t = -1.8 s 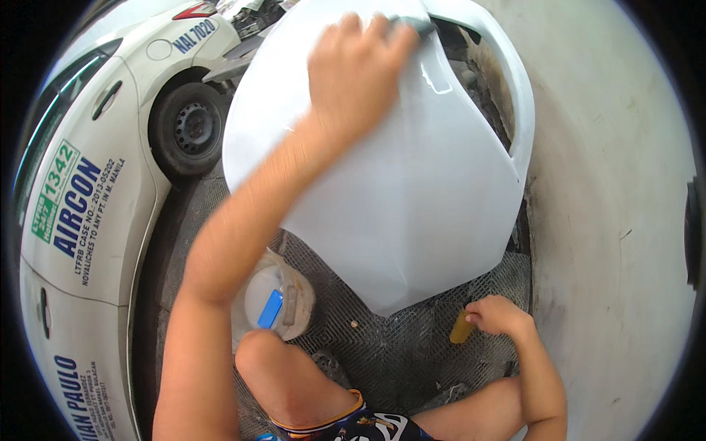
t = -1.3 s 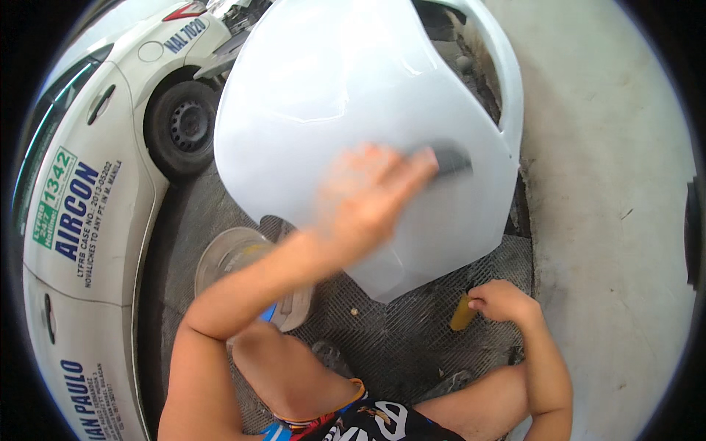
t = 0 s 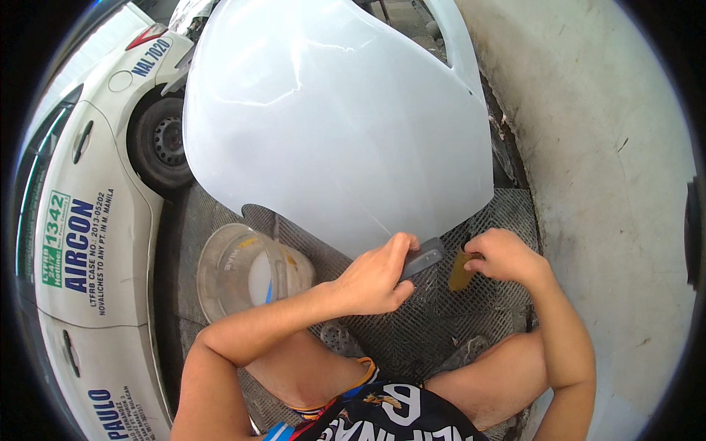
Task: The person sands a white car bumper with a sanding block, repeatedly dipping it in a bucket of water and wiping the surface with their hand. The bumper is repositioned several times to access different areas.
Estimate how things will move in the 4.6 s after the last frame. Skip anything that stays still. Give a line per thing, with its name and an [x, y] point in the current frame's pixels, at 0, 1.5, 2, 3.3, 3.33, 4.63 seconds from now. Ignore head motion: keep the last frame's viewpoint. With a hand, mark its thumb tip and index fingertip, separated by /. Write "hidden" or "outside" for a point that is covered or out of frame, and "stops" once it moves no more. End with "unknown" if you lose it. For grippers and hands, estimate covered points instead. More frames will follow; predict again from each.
dark gray sandpaper sheet: [419, 259] [417, 276] [422, 276] [410, 257] [411, 255] [407, 237]
yellow sanding block: [462, 270] [483, 259] [482, 258] [463, 259] [458, 258] [434, 244]
left hand: [406, 278]/[409, 247] [410, 297]/[421, 252] [412, 295]/[423, 249] [420, 282]/[414, 232] [420, 280]/[413, 230] [414, 268]/[401, 206]
right hand: [470, 267]/[472, 259] [483, 251]/[488, 241] [480, 252]/[485, 242] [461, 252]/[464, 243] [459, 251]/[461, 242] [418, 260]/[419, 243]

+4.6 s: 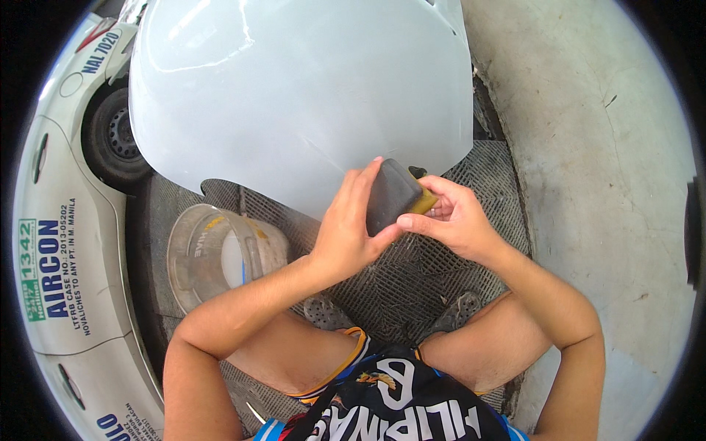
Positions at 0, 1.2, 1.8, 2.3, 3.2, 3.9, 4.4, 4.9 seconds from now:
dark gray sandpaper sheet: [389, 195] [409, 185] [413, 202] [236, 263] [173, 33] outside outside outside
yellow sanding block: [420, 201] [416, 188] [416, 210] [236, 263] [171, 27] outside hidden hidden
left hand: [399, 229]/[380, 161] [401, 236]/[398, 166] [390, 230]/[413, 168] [235, 256]/[232, 241] [170, 86]/[181, 40] outside outside outside
right hand: [405, 219]/[404, 201] [411, 192]/[411, 177] [418, 184]/[411, 169] [526, 108]/[522, 101] [471, 14]/[451, 20] [447, 13]/[441, 18] [453, 13]/[444, 19] [449, 8]/[440, 19]

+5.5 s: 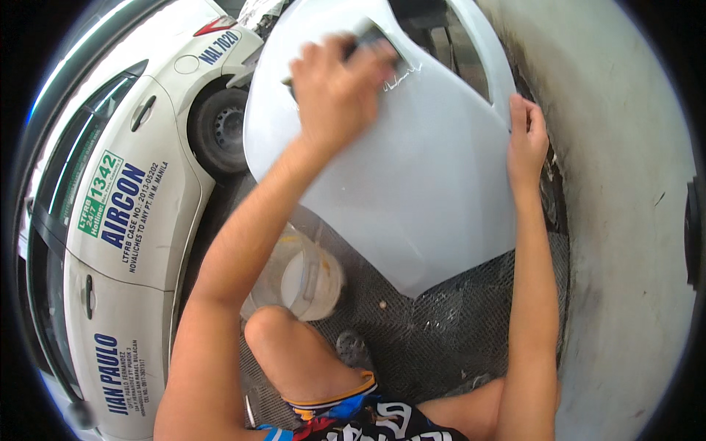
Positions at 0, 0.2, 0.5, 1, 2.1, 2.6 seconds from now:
dark gray sandpaper sheet: [347, 61] [377, 109] [310, 73] [336, 112] [375, 142] [426, 217]
left hand: [383, 69]/[387, 51] [404, 93]/[414, 78] [337, 88]/[346, 79] [360, 110]/[372, 103] [405, 169]/[407, 158] [428, 224]/[434, 214]
right hand: [513, 97]/[511, 104] [513, 97]/[511, 105] [513, 98]/[512, 104] [523, 98]/[517, 106] [511, 86]/[511, 99] [506, 81]/[506, 92]

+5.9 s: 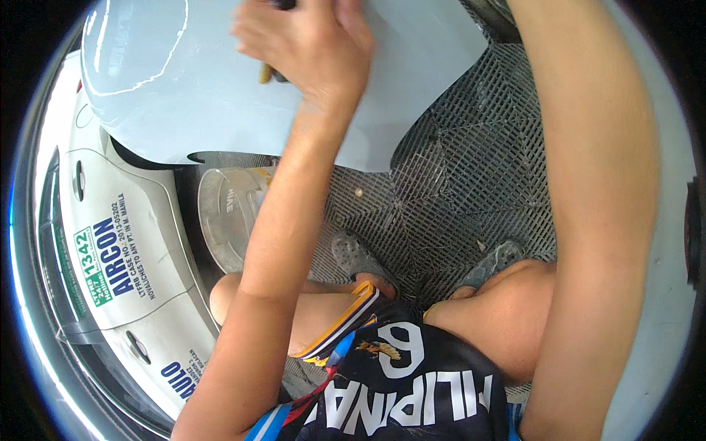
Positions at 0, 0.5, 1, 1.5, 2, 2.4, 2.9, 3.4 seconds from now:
dark gray sandpaper sheet: [289, 39] [320, 79] [330, 114] [338, 78] [218, 78] [240, 95] [91, 83] [181, 119]
yellow sanding block: [276, 55] [297, 61] [317, 67] [336, 73] [243, 65] [165, 74] [88, 100] [176, 114]
left hand: [373, 24]/[365, 10] [371, 103]/[386, 86] [346, 110]/[360, 95] [358, 72]/[370, 58] [243, 57]/[237, 43] [248, 84]/[238, 68] [128, 28]/[120, 14] [205, 136]/[180, 122]

